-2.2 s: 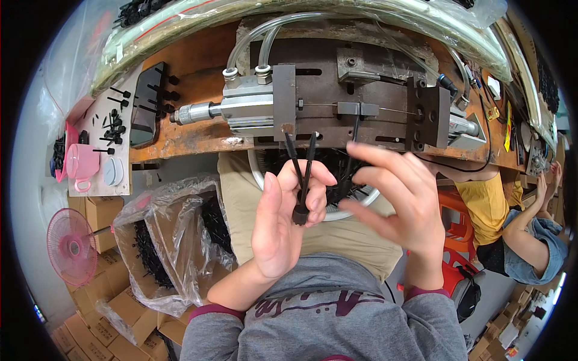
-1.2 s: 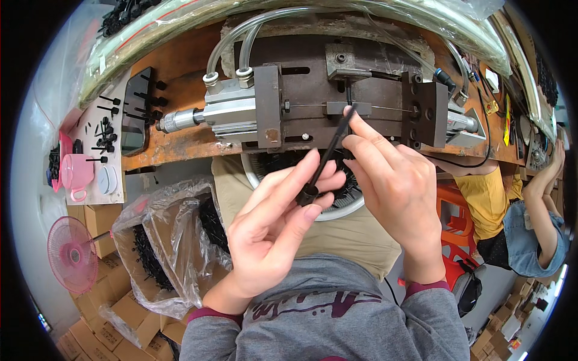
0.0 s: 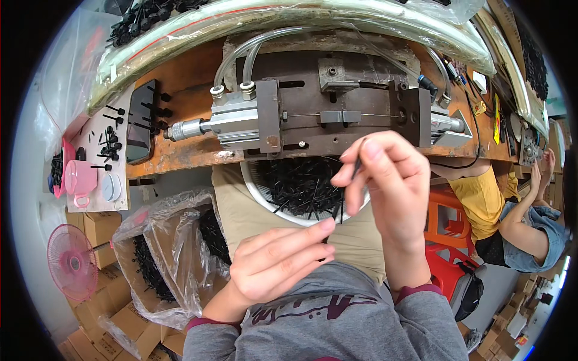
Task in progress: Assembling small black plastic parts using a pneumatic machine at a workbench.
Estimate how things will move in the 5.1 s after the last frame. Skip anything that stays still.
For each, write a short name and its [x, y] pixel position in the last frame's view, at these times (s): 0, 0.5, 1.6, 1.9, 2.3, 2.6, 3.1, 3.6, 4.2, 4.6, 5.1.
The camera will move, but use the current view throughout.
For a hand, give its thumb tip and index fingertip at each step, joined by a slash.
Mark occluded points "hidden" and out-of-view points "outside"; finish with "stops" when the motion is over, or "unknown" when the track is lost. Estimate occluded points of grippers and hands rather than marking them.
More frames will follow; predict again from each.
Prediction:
black plastic applicator wand: [354, 171] [342, 178] [337, 194] [338, 195] [340, 194] [345, 176] hidden hidden hidden hidden hidden
black plastic applicator wand: [326, 236] [325, 224] [325, 234] [325, 234] [323, 238] [297, 234] [105, 147] hidden hidden hidden hidden
left hand: [325, 261]/[325, 246] [322, 256]/[327, 239] [325, 255]/[327, 236] [326, 258]/[325, 238] [327, 269]/[321, 246] [307, 243]/[301, 213] [156, 154]/[142, 150] unknown
right hand: [370, 142]/[347, 156] [354, 157]/[333, 168] [344, 175]/[334, 179] [345, 175]/[332, 178] [350, 170]/[332, 171] [362, 162]/[343, 156] [295, 198]/[284, 166] [329, 201]/[321, 192] [339, 204]/[330, 198] [344, 203]/[335, 197] [397, 78]/[398, 59]

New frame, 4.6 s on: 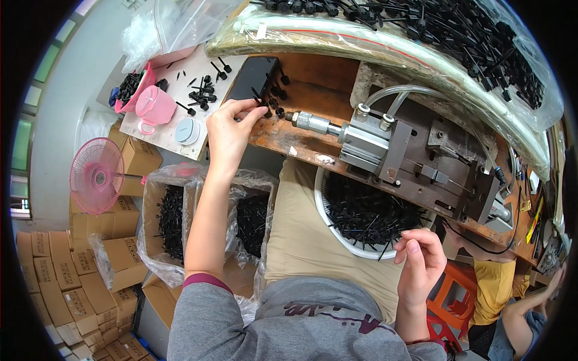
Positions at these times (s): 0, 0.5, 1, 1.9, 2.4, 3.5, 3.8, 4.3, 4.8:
black plastic applicator wand: [261, 109] hidden hidden hidden hidden [430, 175] [432, 170] stops
left hand: [261, 110]/[255, 105] [273, 131]/[266, 143] [362, 223]/[365, 206] [385, 235]/[399, 220] [405, 240]/[421, 228] [412, 218]/[422, 205] [415, 213]/[423, 201] stops
right hand: [410, 242]/[404, 235] [488, 166]/[495, 153] [463, 66]/[471, 46] [516, 63]/[512, 60] [513, 89]/[512, 80] [494, 79]/[496, 66] [493, 79]/[491, 69] [527, 83]/[525, 83] [531, 105]/[530, 97]

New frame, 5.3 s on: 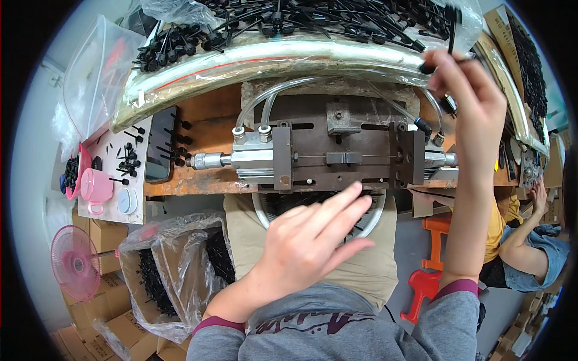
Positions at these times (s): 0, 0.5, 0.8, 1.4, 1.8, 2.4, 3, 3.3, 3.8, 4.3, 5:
black plastic applicator wand: [444, 63] [360, 217] [344, 163] [344, 155] [346, 169] hidden hidden hidden hidden hidden hidden
black plastic applicator wand: [452, 32] [378, 180] [384, 186] [396, 197] [387, 193] [346, 157] [348, 151] [351, 149] [349, 159] hidden hidden
bunch of black plastic wands: hidden hidden hidden hidden hidden hidden hidden hidden [452, 25] [405, 142] [377, 196]
left hand: [364, 240]/[363, 198] [346, 253]/[353, 216] [341, 213]/[343, 196] [342, 203]/[344, 186] [363, 245]/[373, 222] [341, 205]/[345, 189] [342, 201]/[345, 187] [344, 201]/[347, 185] [338, 213]/[347, 188] [354, 230]/[349, 187] [316, 224]/[323, 193]
right hand: [438, 62]/[430, 54] [372, 191]/[369, 168] [393, 174]/[400, 156] [381, 193]/[398, 194] [370, 197]/[388, 201] [417, 41]/[423, 19] [413, 28]/[407, 4] [420, 26]/[418, 9] [440, 10]/[440, 23] [398, 133]/[385, 137] [370, 195]/[358, 196]

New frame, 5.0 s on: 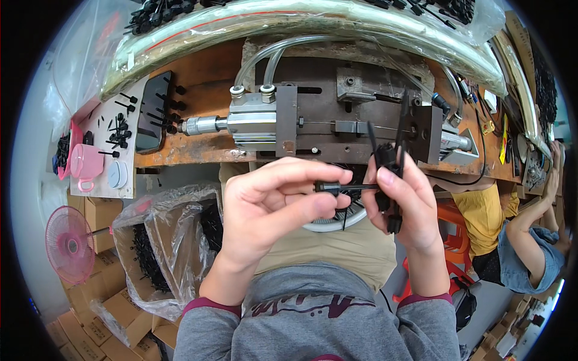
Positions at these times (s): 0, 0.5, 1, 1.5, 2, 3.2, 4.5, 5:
bunch of black plastic wands: [390, 171] [435, 166] [426, 182] [420, 180] [392, 190] [409, 178] [410, 202] [407, 220]
black plastic applicator wand: [345, 187] [355, 156] [355, 127] [354, 136] hidden hidden hidden hidden
left hand: [324, 199]/[332, 163] [353, 213]/[355, 182] [350, 177]/[354, 160] [356, 186]/[359, 170] [356, 221]/[377, 204] [356, 188]/[358, 167] [362, 202]/[372, 172] [361, 246]/[378, 215]
right hand: [384, 170]/[369, 171] [439, 153]/[423, 154] [426, 168]/[410, 174] [418, 170]/[404, 174] [386, 181]/[372, 181] [406, 182]/[388, 182] [392, 209]/[390, 197] [382, 231]/[381, 210]

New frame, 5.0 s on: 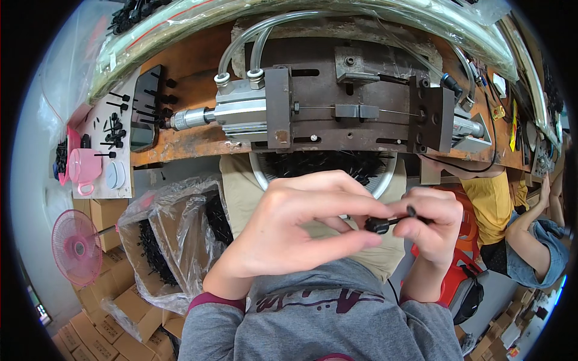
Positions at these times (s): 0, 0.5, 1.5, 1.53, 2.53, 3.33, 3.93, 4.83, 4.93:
black plastic applicator wand: [388, 223] [358, 115] hidden hidden hidden hidden hidden hidden hidden
black plastic applicator wand: hidden [447, 181] [381, 135] [374, 126] [356, 106] hidden hidden hidden hidden
bunch of black plastic wands: hidden hidden hidden hidden hidden hidden outside [449, 189] [452, 188]
left hand: [366, 244]/[384, 211] [354, 170]/[358, 152] [353, 197]/[370, 173] [351, 193]/[365, 168] [350, 165]/[355, 149] [369, 227]/[386, 186] [353, 193]/[360, 149] [351, 168]/[356, 149] [350, 167]/[355, 148]
right hand: [388, 226]/[387, 203] [458, 175]/[427, 172] [449, 81]/[427, 63] [460, 61]/[440, 42] outside outside outside [432, 179]/[435, 179] [440, 179]/[436, 179]

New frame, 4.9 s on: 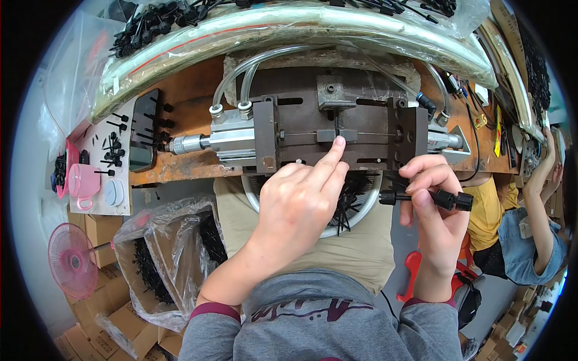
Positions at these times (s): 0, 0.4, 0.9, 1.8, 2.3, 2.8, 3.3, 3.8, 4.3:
bunch of black plastic wands: [426, 199] [417, 187] [431, 170] hidden hidden hidden hidden hidden hidden
black plastic applicator wand: hidden hidden [365, 220] [338, 145] hidden hidden hidden hidden hidden
black plastic applicator wand: hidden hidden hidden [400, 187] [331, 147] [337, 133] [335, 167] hidden hidden
black plastic applicator wand: hidden hidden hidden [405, 238] [412, 219] [421, 179] [362, 157] [337, 136] [339, 152]
left hand: [333, 186]/[337, 168] [346, 197]/[352, 169] [351, 259]/[363, 239] [349, 205]/[350, 180] [332, 195]/[339, 175] [333, 185]/[337, 170] [328, 220]/[332, 202] [263, 186]/[307, 176] [275, 197]/[314, 187]
right hand: [413, 191]/[411, 191] [411, 183]/[414, 172] [436, 164]/[424, 156] [382, 195]/[394, 195] [372, 216]/[401, 175] [373, 213]/[406, 193] [357, 204]/[363, 188] [348, 182]/[344, 172] [339, 194]/[344, 182]

